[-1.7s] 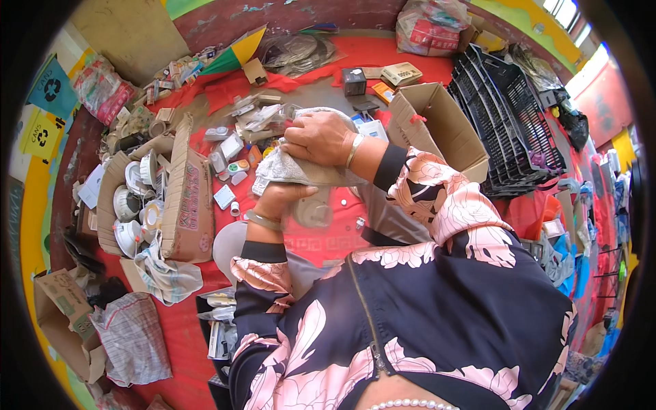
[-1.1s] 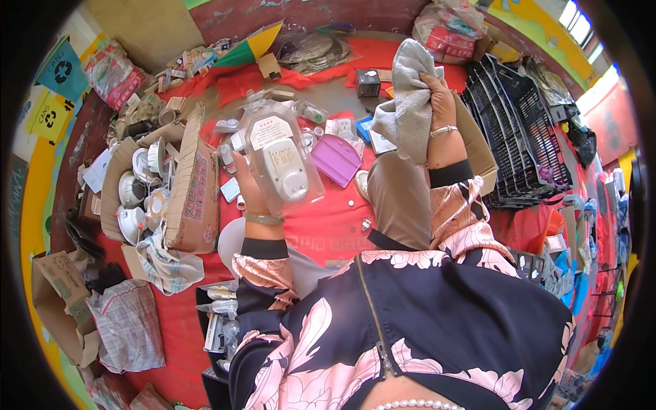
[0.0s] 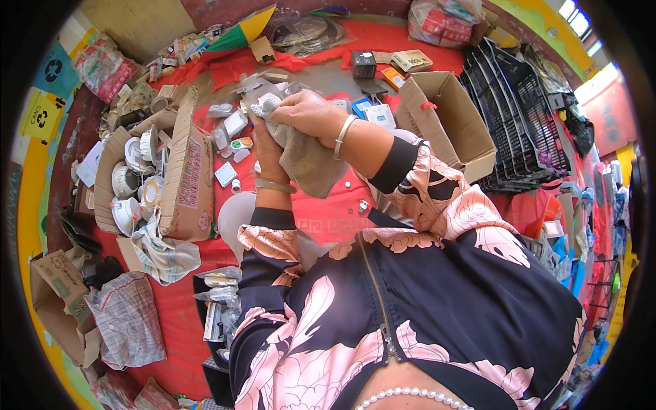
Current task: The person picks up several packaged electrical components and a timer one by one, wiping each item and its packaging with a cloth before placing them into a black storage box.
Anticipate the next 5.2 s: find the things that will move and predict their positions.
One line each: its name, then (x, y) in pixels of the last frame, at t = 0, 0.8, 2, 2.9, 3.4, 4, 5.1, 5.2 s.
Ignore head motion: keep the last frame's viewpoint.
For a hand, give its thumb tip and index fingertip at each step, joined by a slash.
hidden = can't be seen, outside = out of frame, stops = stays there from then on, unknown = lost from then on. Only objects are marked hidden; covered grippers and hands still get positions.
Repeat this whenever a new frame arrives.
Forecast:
grey wiping cloth: (304, 154) (377, 117) (280, 166) (340, 183) (340, 172) (300, 81) (393, 80) (372, 72)
white timer in clear blister pack: (260, 102) (243, 131) (242, 133) (259, 136) (284, 139) (309, 147) (304, 155) (300, 154)
left hand: (249, 118)/(277, 103) (200, 138)/(216, 108) (200, 144)/(216, 114) (215, 139)/(243, 110) (244, 132)/(275, 113) (260, 128)/(294, 110) (291, 149)/(305, 122) (287, 148)/(304, 122)
right hand: (272, 117)/(273, 122) (342, 81)/(352, 79) (298, 168)/(296, 162) (311, 150)/(308, 137) (319, 131)/(321, 118) (298, 101)/(291, 83) (394, 50)/(393, 38) (371, 56)/(367, 42)

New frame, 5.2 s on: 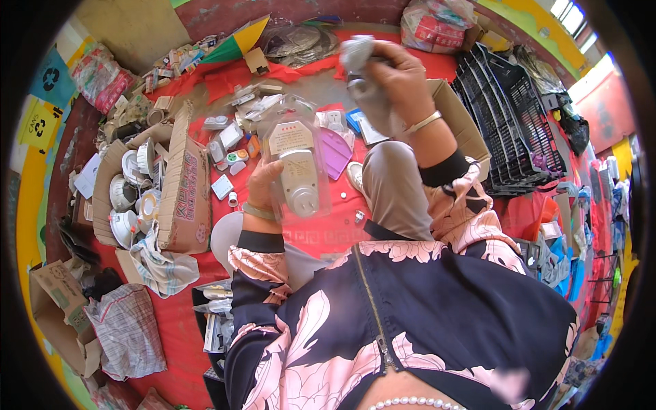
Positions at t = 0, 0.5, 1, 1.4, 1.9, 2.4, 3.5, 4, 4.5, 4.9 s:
grey wiping cloth: (367, 84) (349, 111) (267, 125) (356, 158) (324, 170) (340, 182) (310, 153) (340, 120) (342, 127) (343, 135)
white timer in clear blister pack: (296, 167) (296, 165) (293, 171) (269, 145) (280, 143) (304, 143) (276, 129) (164, 241) (239, 347) (257, 311)
left hand: (283, 161)/(300, 134) (278, 154)/(290, 130) (251, 140)/(272, 125) (224, 137)/(254, 116) (237, 137)/(266, 117) (264, 135)/(288, 117) (269, 136)/(280, 123) (150, 264)/(145, 251) (227, 352)/(228, 351) (252, 300)/(244, 299)
right hand: (366, 68)/(362, 53) (344, 78)/(339, 73) (297, 166)/(276, 162) (345, 139)/(332, 131) (298, 135)/(291, 132) (302, 143)/(294, 146) (296, 136)/(307, 108) (341, 91)/(333, 94) (336, 103)/(331, 106) (333, 109)/(329, 114)

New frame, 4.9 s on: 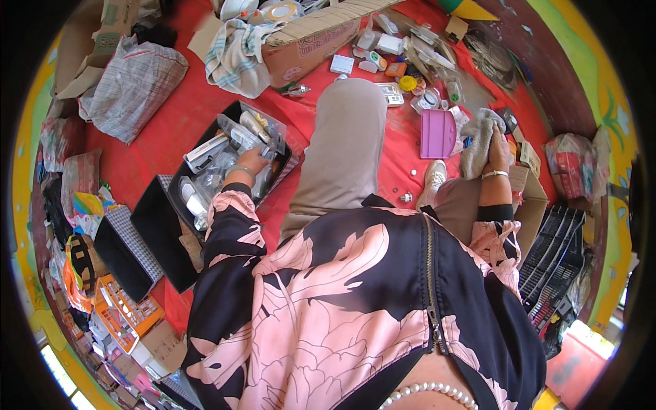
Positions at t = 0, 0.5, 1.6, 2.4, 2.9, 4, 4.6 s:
grey wiping cloth: (478, 141) (475, 142) (481, 140) (479, 141) (476, 142) (479, 190) (481, 177)
small red carton: hidden hidden (342, 97) (342, 97) (382, 44) (445, 94) (449, 95)
white cylindrical lamp socket: (345, 80) (345, 80) (345, 80) (335, 85) (400, 53) (493, 152) (487, 139)
left hand: (268, 162)/(261, 155) (267, 165)/(265, 163) (329, 88)/(327, 86) (335, 103)/(337, 95) (379, 47)/(385, 46) (442, 90)/(445, 97) (442, 90)/(447, 99)
right hand: (494, 122)/(485, 120) (490, 123)/(482, 122) (497, 128)/(486, 129) (496, 133)/(483, 134) (488, 131)/(477, 126) (509, 164)/(494, 145) (483, 154)/(500, 140)

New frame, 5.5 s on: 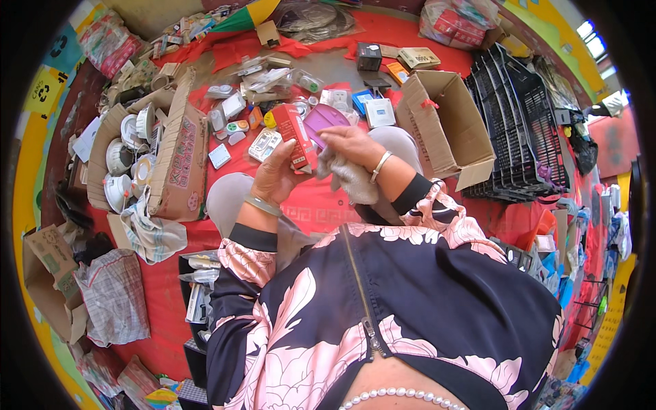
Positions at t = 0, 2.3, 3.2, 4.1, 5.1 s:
grey wiping cloth: (348, 176) (334, 104) (334, 127) (337, 109) (341, 104)
small red carton: (295, 137) (324, 160) (308, 139) (299, 149) (286, 140)
left hand: (290, 144)/(301, 136) (325, 175)/(329, 158) (287, 142)/(310, 140) (306, 151)/(314, 147) (292, 139)/(299, 137)
right hand: (323, 135)/(314, 136) (336, 96)/(328, 96) (334, 102)/(324, 99) (351, 87)/(332, 89) (367, 80)/(340, 82)

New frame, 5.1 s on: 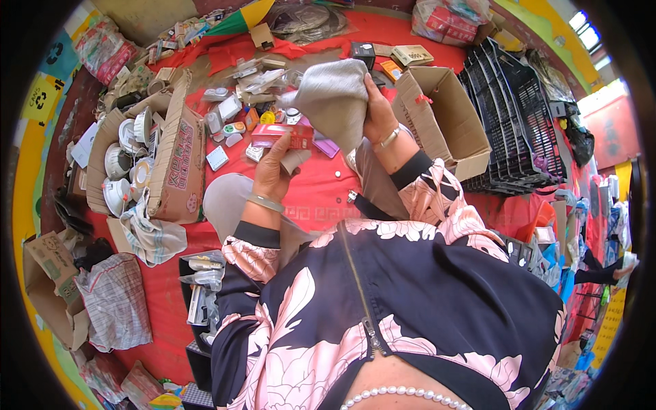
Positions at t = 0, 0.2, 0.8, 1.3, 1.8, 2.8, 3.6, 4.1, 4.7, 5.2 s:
grey wiping cloth: (335, 100) (310, 135) (327, 109) (303, 115) (329, 104) (340, 119) (306, 123) (257, 173) (311, 178) (283, 142)
small red carton: (282, 136) (269, 135) (318, 140) (303, 143) (295, 127) (227, 310) hidden hidden hidden hidden
white cylindrical lamp socket: (295, 160) (297, 160) (310, 170) (308, 166) (301, 165) (249, 323) (197, 282) (224, 247) (286, 175) (275, 163)
left hand: (288, 135)/(295, 133) (278, 131)/(292, 131) (298, 137)/(315, 140) (294, 135)/(308, 133) (267, 130)/(299, 130) (225, 318)/(234, 315) (178, 287)/(189, 273) (239, 171)/(258, 163) (289, 184)/(275, 161) (285, 174)/(265, 150)
right hand: (360, 76)/(334, 79) (302, 135)/(298, 125) (322, 109)/(319, 111) (300, 122)/(301, 105) (340, 82)/(326, 77) (336, 87)/(329, 89) (319, 84)/(300, 91) (276, 200)/(249, 180) (280, 152)/(274, 144) (287, 152)/(282, 126)

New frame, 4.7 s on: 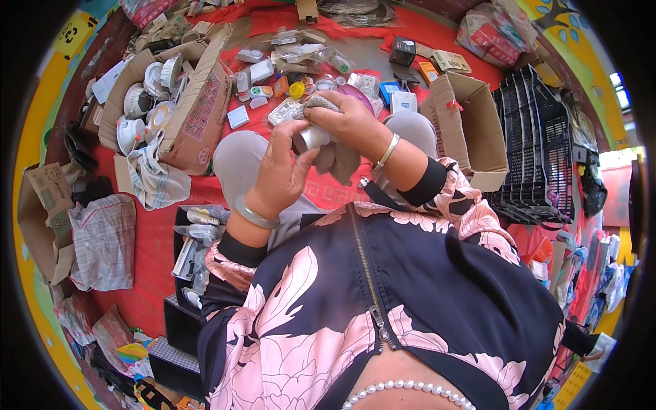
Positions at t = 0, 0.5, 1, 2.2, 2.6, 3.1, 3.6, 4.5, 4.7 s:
grey wiping cloth: (334, 149) (316, 104) (332, 167) (346, 115) (358, 99) (370, 97) (382, 79) (294, 92) (321, 48)
white cylindrical lamp socket: (311, 138) (303, 124) (316, 144) hidden hidden hidden hidden hidden hidden
white rectangular router: (286, 112) (286, 112) (286, 112) (286, 112) (286, 112) (290, 111) (299, 59) (307, 100) (323, 100)
left hand: (312, 148)/(304, 122) (311, 137)/(296, 110) (287, 161)/(289, 139) (226, 107)/(224, 109) (290, 123)/(276, 107) (296, 132)/(279, 113) (265, 70)/(301, 61) (281, 100)/(313, 92) (284, 100)/(317, 91)
right hand: (309, 116)/(304, 107) (318, 116)/(319, 89) (318, 113)/(308, 116) (352, 80)/(343, 85) (374, 72)/(359, 76) (388, 75)/(375, 80) (416, 60)/(400, 56) (298, 117)/(283, 96) (343, 44)/(342, 36)

